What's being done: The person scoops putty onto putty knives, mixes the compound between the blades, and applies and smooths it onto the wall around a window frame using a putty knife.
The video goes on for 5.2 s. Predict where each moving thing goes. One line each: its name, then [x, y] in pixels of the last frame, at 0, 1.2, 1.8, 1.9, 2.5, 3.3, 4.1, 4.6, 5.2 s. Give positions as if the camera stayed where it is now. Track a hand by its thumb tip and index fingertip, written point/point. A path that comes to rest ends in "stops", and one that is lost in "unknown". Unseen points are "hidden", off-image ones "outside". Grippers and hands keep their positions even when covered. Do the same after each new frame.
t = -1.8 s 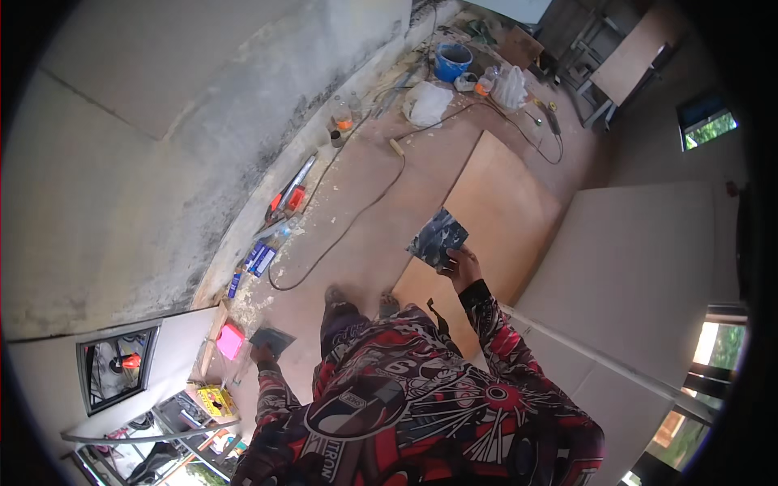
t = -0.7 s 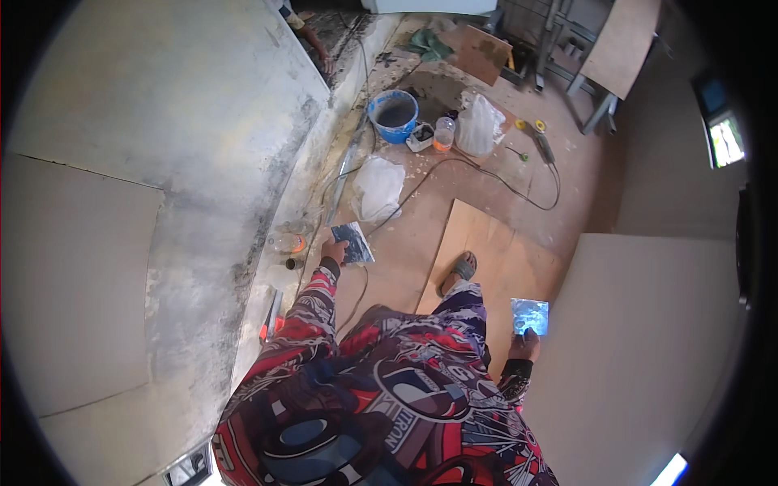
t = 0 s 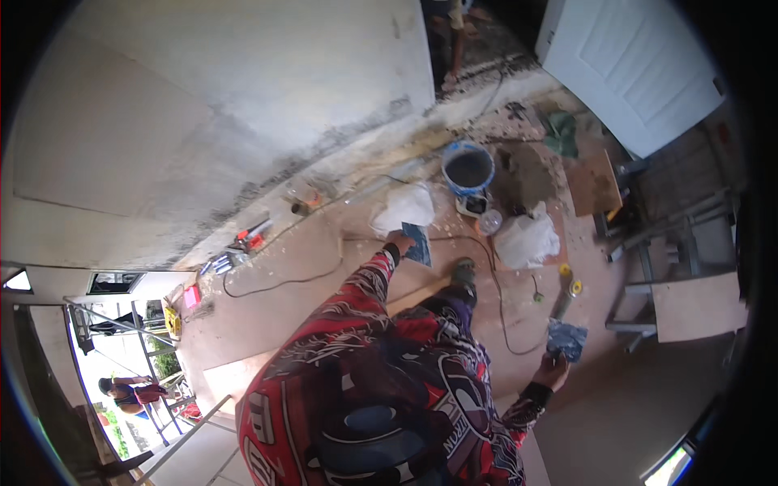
flat steel putty knife: [416, 243] [609, 245] [586, 246] [583, 244] [552, 234] [546, 241] [551, 243] [549, 241] [554, 237]
dark steel putty knife: [565, 340] [647, 257] [605, 258] [601, 256] [564, 258] [558, 252] stops
left hand: [421, 243]/[418, 242] [609, 244]/[605, 243] [585, 243]/[582, 240] [584, 242]/[581, 238] [552, 233]/[551, 231] [546, 242]/[544, 241] [551, 247]/[550, 245] [548, 245]/[548, 241] [553, 242]/[555, 238]
right hand: [555, 365]/[558, 362] [652, 262]/[650, 259] [607, 260]/[605, 260] [603, 259]/[602, 259] [565, 260]/[564, 261] [559, 255]/[558, 255] stops

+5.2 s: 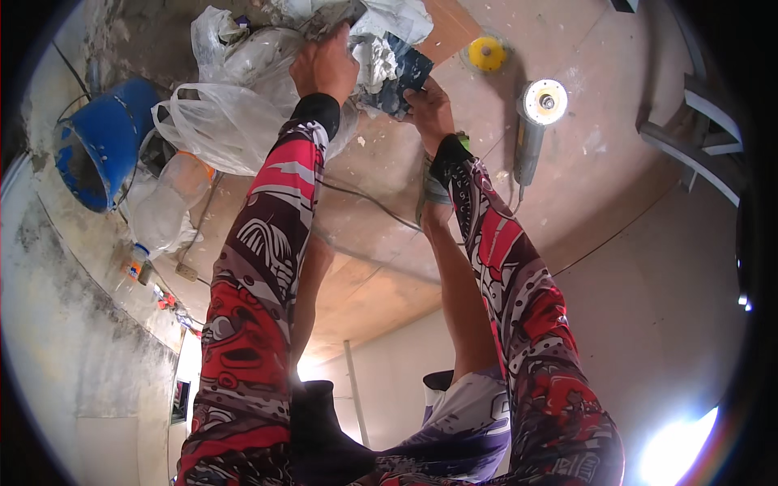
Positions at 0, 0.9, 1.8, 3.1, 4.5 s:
flat steel putty knife: [333, 21] [329, 154] hidden hidden hidden
dark steel putty knife: [399, 74] [386, 149] hidden hidden hidden
lump of white putty: [373, 62] [304, 230] hidden hidden hidden
left hand: [346, 53]/[344, 23] [310, 172]/[312, 159] unknown
right hand: [406, 91]/[401, 77] [400, 174]/[396, 142] unknown

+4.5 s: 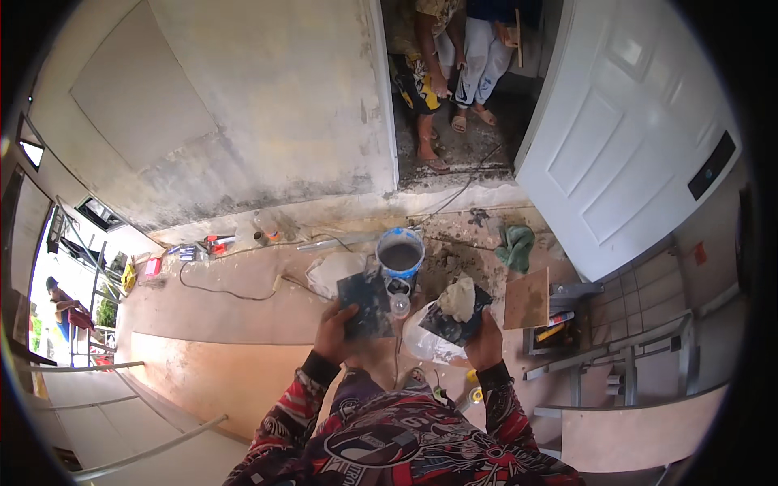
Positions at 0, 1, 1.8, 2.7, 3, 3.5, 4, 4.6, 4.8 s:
flat steel putty knife: [365, 304] [108, 351] [71, 300] [58, 237] [61, 224] [64, 211] [67, 205] stops
dark steel putty knife: [456, 312] [113, 323] [71, 271] [67, 230] [69, 219] [70, 198] [72, 204] stops
lump of white putty: [457, 299] [111, 315] [71, 268] [67, 231] [68, 220] [70, 198] [72, 203] stops
left hand: [360, 311]/[367, 299] [106, 352]/[107, 349] [70, 302]/[71, 302] [58, 240]/[58, 234] [61, 227]/[62, 222] [63, 212]/[64, 211] [68, 207]/[67, 206] stops
right hand: [485, 309]/[468, 297] [112, 318]/[113, 316] [71, 264]/[71, 265] [67, 230]/[68, 231] [69, 218]/[70, 218] [70, 195]/[71, 196] [71, 200]/[73, 202] stops

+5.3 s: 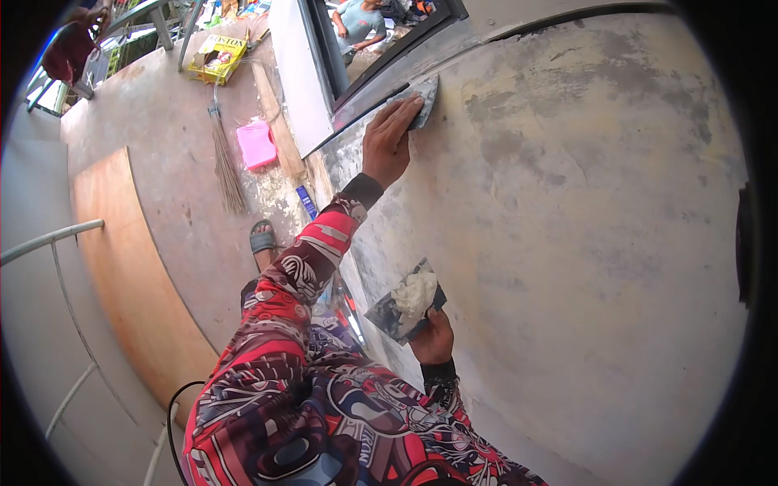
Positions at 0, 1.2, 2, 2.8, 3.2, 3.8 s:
flat steel putty knife: [417, 103] [419, 98] [431, 95] [404, 100] [399, 119] [450, 127]
dark steel putty knife: [406, 303] [405, 310] [402, 310] [393, 321] [398, 329] [435, 372]
lump of white putty: [413, 295] [412, 304] [410, 302] [404, 311] [406, 319] [445, 363]
left hand: [403, 126]/[420, 101] [400, 122]/[414, 93] [410, 127]/[425, 90] [403, 136]/[410, 94] [383, 149]/[387, 117] [466, 159]/[457, 124]
right hand: [434, 308]/[418, 289] [433, 317]/[417, 295] [431, 317]/[414, 293] [425, 329]/[409, 304] [429, 337]/[411, 308] [464, 381]/[447, 355]

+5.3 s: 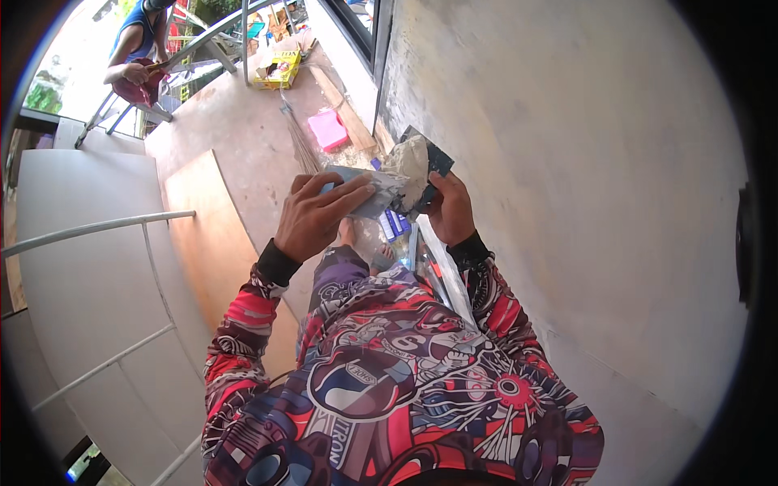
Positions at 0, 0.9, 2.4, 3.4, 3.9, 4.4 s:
flat steel putty knife: [363, 192] [300, 79] [343, 11] [348, 2] [333, 4] outside
dark steel putty knife: [415, 170] [368, 118] [371, 110] [371, 111] [361, 108] [369, 110]
lump of white putty: [406, 165] [364, 114] hidden hidden [357, 109] hidden
left hand: [343, 206]/[368, 186] [292, 88]/[297, 81] [344, 23]/[338, 12] [350, 17]/[345, 0] [332, 20]/[329, 6] [342, 15]/outside
right hand: [435, 173]/[422, 165] [382, 110]/[375, 110] [372, 108]/[368, 111] stops

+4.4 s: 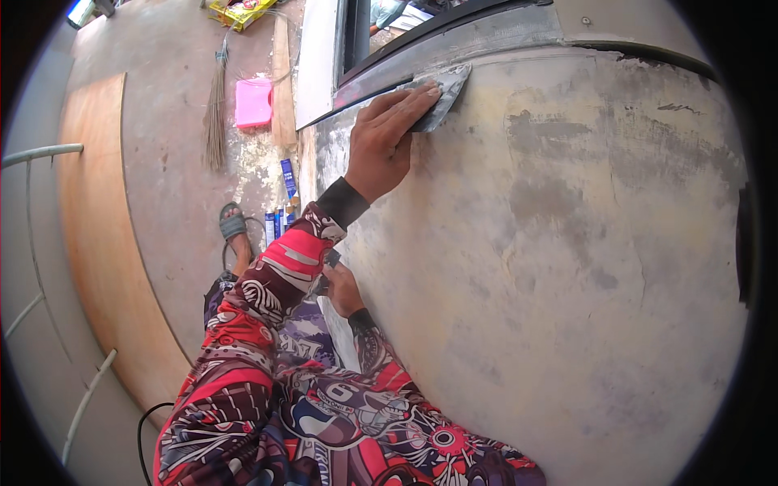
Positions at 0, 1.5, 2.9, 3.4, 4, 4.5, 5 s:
flat steel putty knife: [439, 98] [382, 131] [429, 111] [375, 128] [434, 122] [508, 149] [373, 113]
dark steel putty knife: [325, 271] [308, 274] hidden [317, 284] hidden hidden [311, 277]
left hand: [403, 122]/[434, 94] [360, 153]/[383, 126] [410, 144]/[434, 106] [365, 153]/[370, 123] [423, 158]/[439, 121] [451, 187]/[489, 141] [357, 145]/[365, 117]

